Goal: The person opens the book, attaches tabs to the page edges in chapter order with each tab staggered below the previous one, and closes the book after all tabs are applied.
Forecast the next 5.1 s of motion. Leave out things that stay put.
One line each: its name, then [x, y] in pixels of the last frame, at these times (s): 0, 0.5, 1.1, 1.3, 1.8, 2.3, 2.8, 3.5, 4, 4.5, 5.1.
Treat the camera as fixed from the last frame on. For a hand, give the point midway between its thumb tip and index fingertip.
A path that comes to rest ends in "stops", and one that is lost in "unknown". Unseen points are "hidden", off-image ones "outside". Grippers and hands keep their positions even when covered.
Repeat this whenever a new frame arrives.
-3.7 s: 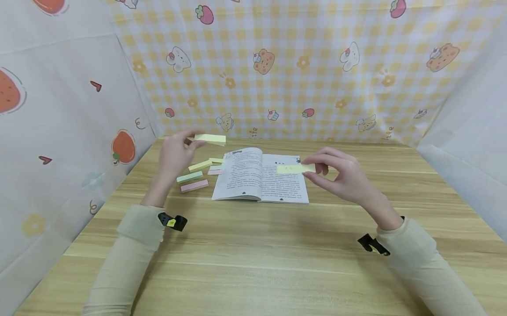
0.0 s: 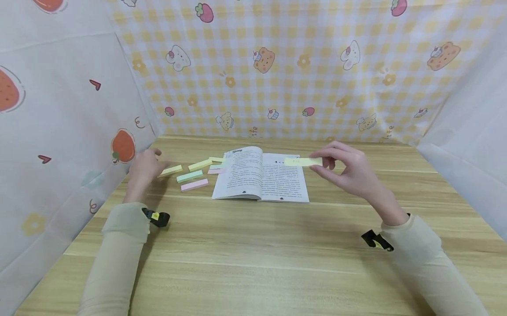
single yellow sticky tab: [303, 162] [307, 158] [311, 154] [312, 155] [313, 155] [314, 158] [314, 163] [314, 169] [311, 174] stops
left hand: [159, 158] [173, 143] [195, 139] [202, 142] [213, 145] [228, 150] [241, 157] [262, 165] [276, 171] [284, 174] [293, 179]
right hand: [311, 164] [315, 161] [317, 157] [318, 157] [319, 157] [320, 159] [319, 164] [317, 170] [315, 175] stops

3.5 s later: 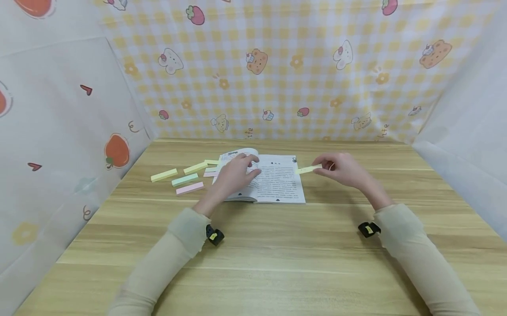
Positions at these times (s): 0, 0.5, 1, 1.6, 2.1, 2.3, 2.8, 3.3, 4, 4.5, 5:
single yellow sticky tab: [309, 169] [307, 174] [307, 177] [307, 177] [307, 179] [306, 179] [307, 179] [309, 180] [307, 181] [302, 182] [301, 182]
left hand: [257, 166] [272, 172] [280, 175] [289, 180] [292, 184] [293, 185] [292, 187] stops
right hand: [312, 170] [310, 175] [311, 177] [311, 177] [310, 178] [310, 178] [311, 179] [317, 172] [304, 183] stops

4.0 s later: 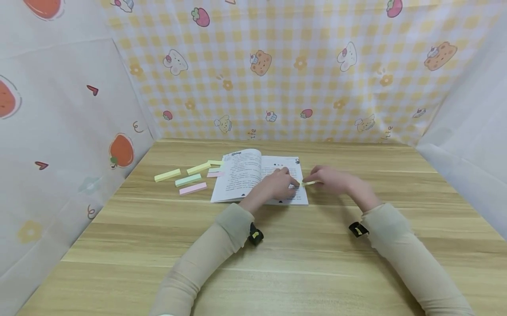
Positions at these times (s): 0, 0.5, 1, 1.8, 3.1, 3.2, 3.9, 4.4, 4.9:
left hand: [295, 190] [295, 190] [296, 190] [295, 191] [292, 187] [291, 186] [289, 181] [284, 180] [276, 180]
right hand: [307, 184] [306, 188] [306, 188] [308, 188] [302, 190] [302, 190] [300, 180] [296, 175] [290, 177]

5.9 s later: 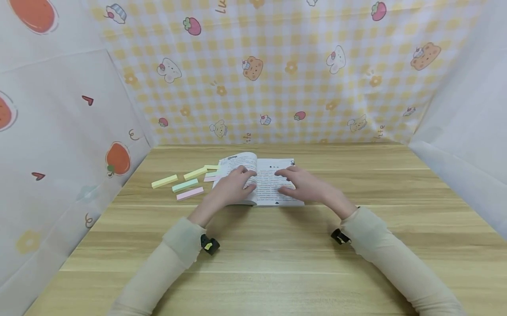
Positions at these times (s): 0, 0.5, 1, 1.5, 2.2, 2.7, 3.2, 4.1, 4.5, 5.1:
left hand: [253, 181] [243, 181] [232, 183] [225, 186] [217, 190] [217, 191] [216, 192] [211, 190] [215, 180] [220, 172]
right hand: [274, 183] [265, 186] [257, 190] [247, 193] [244, 195] [243, 195] [245, 196] [251, 200] stops

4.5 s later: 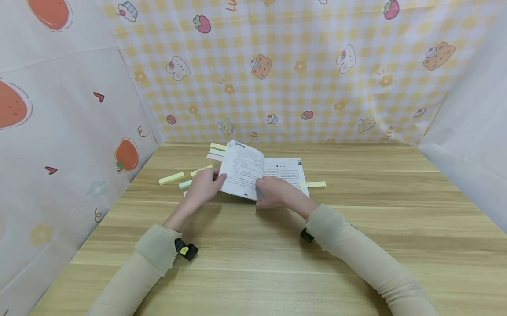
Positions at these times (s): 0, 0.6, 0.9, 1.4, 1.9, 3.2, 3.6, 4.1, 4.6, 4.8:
paperback book with illustrated cover: [263, 175] [264, 173] [265, 173] [266, 172] [269, 172] [278, 174] [280, 174] stops
left hand: [222, 178] [227, 170] [229, 169] [235, 162] [244, 158] [269, 164] [275, 172] [277, 181] [276, 191] [276, 193]
right hand: [257, 199] [256, 197] [248, 189] [248, 174] [250, 170] [269, 157] [273, 154] [281, 162] [292, 175] [294, 178]

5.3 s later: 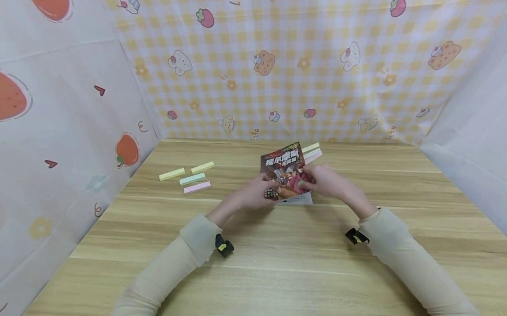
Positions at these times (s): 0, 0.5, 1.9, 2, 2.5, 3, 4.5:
left hand: [275, 196] [271, 198] [271, 195] [271, 194] [271, 189] [271, 189] [279, 175]
right hand: [301, 186] [301, 196] [305, 200] [305, 199] [305, 195] [302, 196] [303, 164]

